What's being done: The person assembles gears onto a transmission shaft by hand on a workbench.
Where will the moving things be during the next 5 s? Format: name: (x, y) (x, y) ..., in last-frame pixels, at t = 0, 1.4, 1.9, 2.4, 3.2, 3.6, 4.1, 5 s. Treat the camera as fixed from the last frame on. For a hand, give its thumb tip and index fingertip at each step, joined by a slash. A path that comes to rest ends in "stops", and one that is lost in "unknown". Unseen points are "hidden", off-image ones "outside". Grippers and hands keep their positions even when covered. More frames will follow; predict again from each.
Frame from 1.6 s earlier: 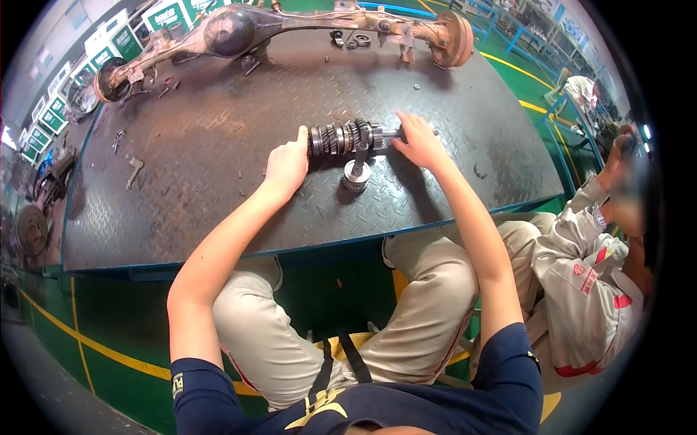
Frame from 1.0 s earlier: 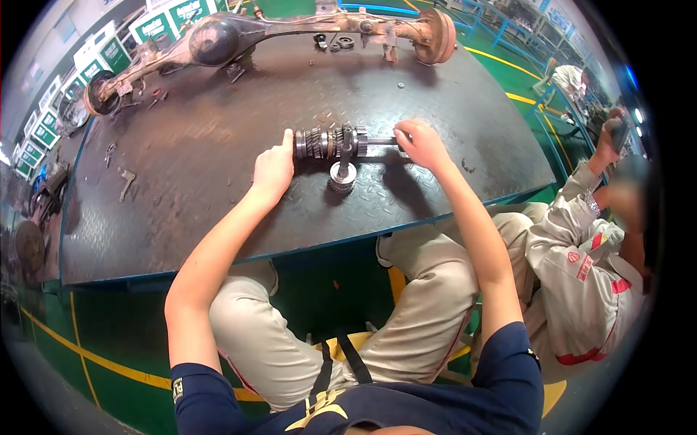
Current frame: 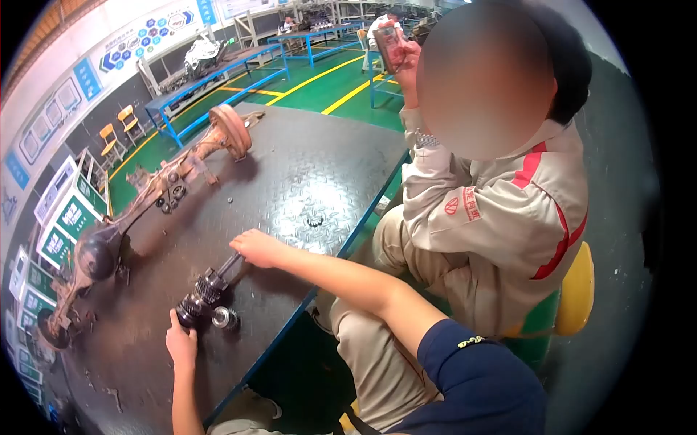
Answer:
right hand: (245, 258)/(238, 249) (232, 263)/(230, 260) (231, 259)/(229, 255) (232, 262)/(229, 258) (238, 260)/(233, 256) (234, 277)/(229, 268) (236, 266)/(235, 262) (224, 264)/(214, 244)

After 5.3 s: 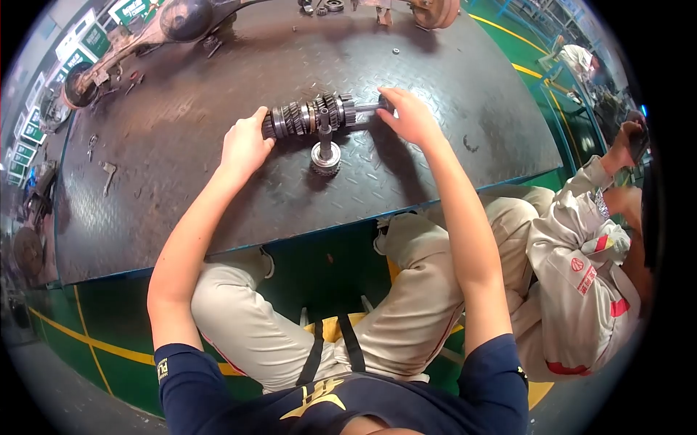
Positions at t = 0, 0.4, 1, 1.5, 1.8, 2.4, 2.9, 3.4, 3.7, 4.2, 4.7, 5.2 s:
small dark metal sleeve ring: (386, 103) (401, 105) (390, 105) hidden hidden hidden (360, 108) (379, 108) (402, 104) (397, 103) (391, 103) (385, 103)
left hand: (270, 140)/(265, 111) (270, 141)/(264, 111) (269, 141)/(264, 111) (268, 139)/(267, 116) (264, 137)/(262, 119) (262, 143)/(258, 129) (272, 142)/(264, 111) stops
right hand: (380, 115)/(380, 89) (399, 120)/(399, 88) (410, 110)/(402, 104) (387, 108)/(384, 90) (398, 95)/(397, 87) (377, 119)/(375, 109) (363, 117)/(354, 88) (382, 122)/(374, 93) (404, 116)/(404, 87) (380, 118)/(381, 107) (357, 125)/(348, 96) (391, 123)/(382, 97)

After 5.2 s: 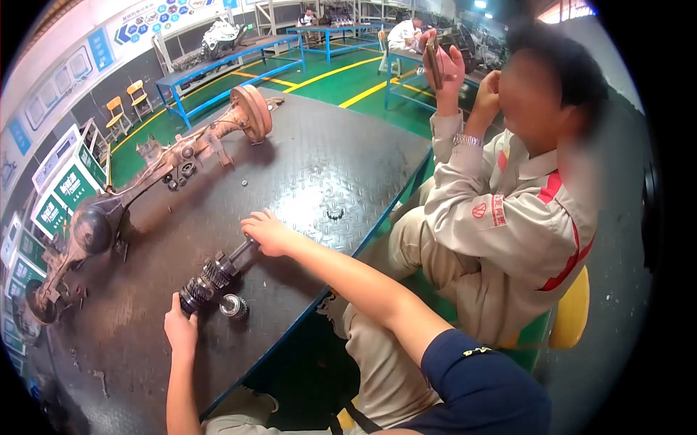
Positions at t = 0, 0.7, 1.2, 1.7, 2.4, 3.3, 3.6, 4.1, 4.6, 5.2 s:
small dark metal sleeve ring: (251, 236) (230, 260) (235, 258) (253, 237) hidden (263, 230) (245, 247) hidden hidden (259, 232)
right hand: (264, 247)/(245, 233) (242, 246)/(242, 249) (241, 266)/(222, 250) (261, 246)/(246, 231) (255, 248)/(242, 246) (271, 239)/(255, 221) (270, 237)/(252, 238) (241, 267)/(227, 252) (256, 250)/(247, 236) (273, 230)/(266, 229)

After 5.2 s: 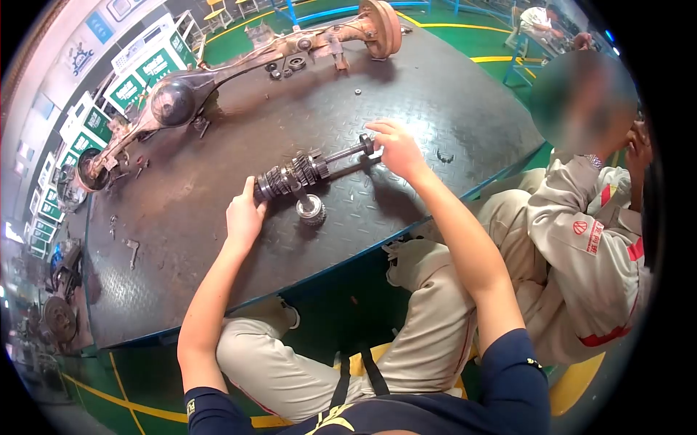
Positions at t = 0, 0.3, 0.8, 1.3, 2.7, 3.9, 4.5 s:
small dark metal sleeve ring: (367, 144) (364, 144) (364, 145) (365, 145) (364, 147) (351, 153) (371, 144)
right hand: (383, 146)/(376, 143) (382, 144)/(370, 137) (377, 149)/(360, 133) (386, 138)/(385, 143) (365, 158)/(355, 139) (355, 165)/(345, 131) (378, 153)/(365, 128)

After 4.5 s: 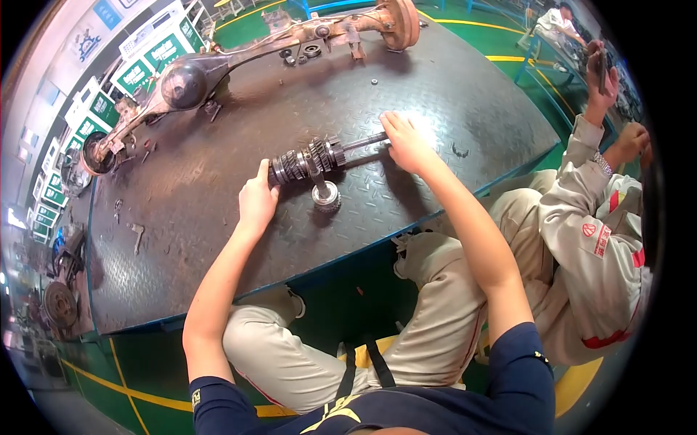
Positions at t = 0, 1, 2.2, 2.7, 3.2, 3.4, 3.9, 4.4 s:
small dark metal sleeve ring: (389, 134) (359, 143) (374, 139) (355, 145) stops
left hand: (275, 188)/(265, 162) (274, 189)/(265, 161) (274, 188)/(263, 160) (274, 188)/(263, 161) (273, 189)/(261, 161) (273, 184)/(259, 153) (310, 176)/(301, 146) (304, 173)/(295, 148)
right hand: (395, 143)/(383, 117) (363, 146)/(362, 121) (387, 153)/(375, 125) (367, 161)/(353, 128) (364, 159)/(355, 136) stops

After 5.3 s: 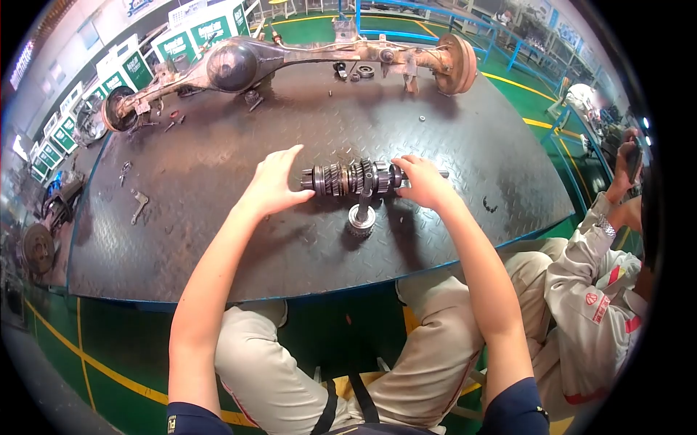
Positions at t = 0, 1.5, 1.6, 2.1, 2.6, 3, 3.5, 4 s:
small dark metal sleeve ring: (397, 175) (394, 176) (394, 174) (398, 176) (418, 171) (396, 176) (426, 173) (418, 175)
left hand: (308, 195)/(301, 145) (311, 194)/(311, 163) stops
right hand: (402, 193)/(394, 161) (392, 188)/(389, 167) (392, 189)/(385, 166) (392, 189)/(385, 161) (406, 169)/(409, 162) (393, 188)/(389, 161) (433, 183)/(427, 162) (439, 171)/(420, 162)

